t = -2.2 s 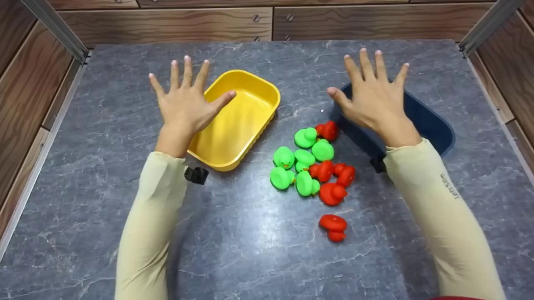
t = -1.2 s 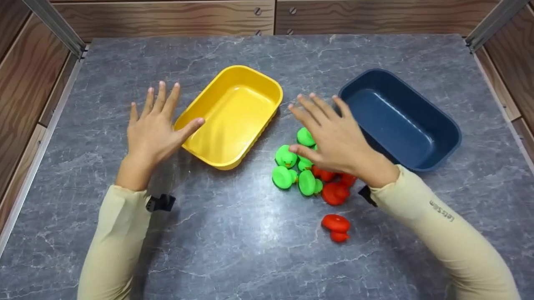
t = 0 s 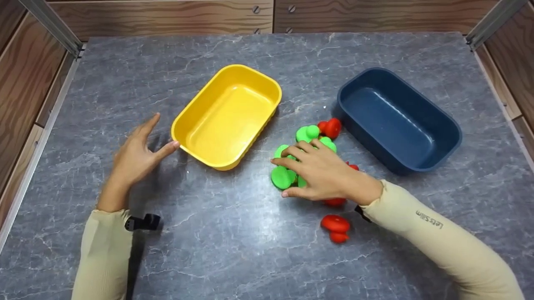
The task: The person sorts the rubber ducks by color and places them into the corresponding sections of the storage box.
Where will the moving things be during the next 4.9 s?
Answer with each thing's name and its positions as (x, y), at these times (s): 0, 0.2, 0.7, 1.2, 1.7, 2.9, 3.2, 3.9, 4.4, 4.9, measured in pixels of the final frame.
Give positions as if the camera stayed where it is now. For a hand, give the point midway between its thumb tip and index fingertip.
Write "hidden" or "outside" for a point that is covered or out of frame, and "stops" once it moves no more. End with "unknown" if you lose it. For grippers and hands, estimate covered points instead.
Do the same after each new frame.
green rubber duck: (282, 178) (282, 178) (282, 178) (282, 178) (282, 178) (271, 155) (259, 143) (231, 134) (224, 135) (197, 134)
left hand: (180, 132) (180, 133) (184, 138) (191, 139) stops
right hand: (284, 181) (285, 183) (287, 182) (288, 180) (289, 182) (278, 161) (267, 149) (240, 141) (232, 141) (254, 143)

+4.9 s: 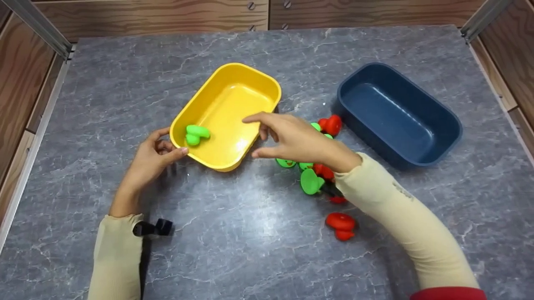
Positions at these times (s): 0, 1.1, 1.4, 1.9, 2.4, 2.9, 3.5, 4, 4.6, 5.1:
green rubber duck: (311, 182) (311, 182) (311, 182) (311, 182) (311, 182) (311, 182) (312, 181) (311, 182) (309, 169) (310, 155)
right hand: (256, 143) (301, 171) (313, 174) (321, 184) (319, 187) (318, 187) (318, 186) (318, 186) (317, 174) (318, 161)

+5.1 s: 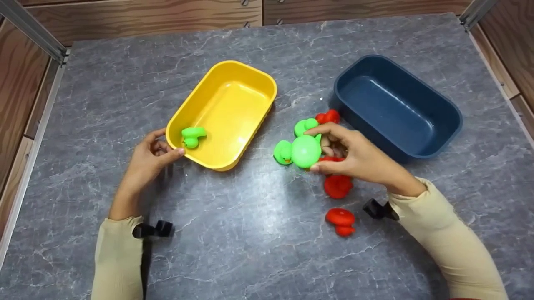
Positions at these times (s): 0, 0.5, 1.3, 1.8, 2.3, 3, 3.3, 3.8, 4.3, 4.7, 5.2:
green rubber duck: (306, 152) (290, 134) (240, 113) (234, 112) (217, 141) stops
right hand: (315, 157) (299, 141) (250, 120) (244, 118) (243, 120) (269, 141) (283, 150) (304, 151) (313, 153) (314, 156) (312, 159)

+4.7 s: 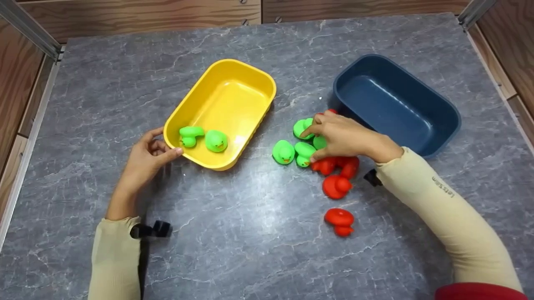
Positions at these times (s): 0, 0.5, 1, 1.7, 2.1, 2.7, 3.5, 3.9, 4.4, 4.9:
green rubber duck: (304, 154) (304, 154) (303, 154) (292, 143) (282, 137) (250, 122) (231, 110) (224, 108) (225, 101) (245, 101)
right hand: (313, 156) (310, 159) (309, 159) (299, 149) (289, 143) (259, 127) (240, 115) (233, 114) (235, 106) (244, 102)

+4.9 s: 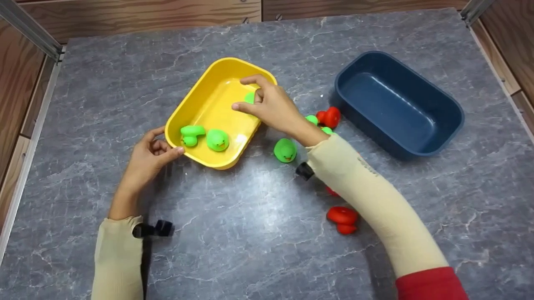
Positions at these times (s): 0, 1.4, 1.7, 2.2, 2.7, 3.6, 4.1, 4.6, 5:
green rubber duck: (285, 150) (285, 150) (285, 150) (285, 150) (285, 151) (288, 151) (283, 138) (274, 118) (262, 115)
right hand: (245, 100) (279, 149) (285, 154) (296, 160) (297, 157) (299, 159) (295, 146) (287, 128) (274, 124)

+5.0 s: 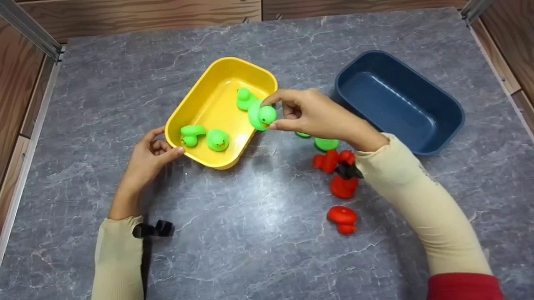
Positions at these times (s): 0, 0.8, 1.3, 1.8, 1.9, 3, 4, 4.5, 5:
green rubber duck: (262, 115) (235, 109) (231, 108) (236, 120) stops
right hand: (274, 124) (246, 117) (242, 115) (248, 110) (252, 109) (299, 121) (327, 132) (330, 138) (331, 141)

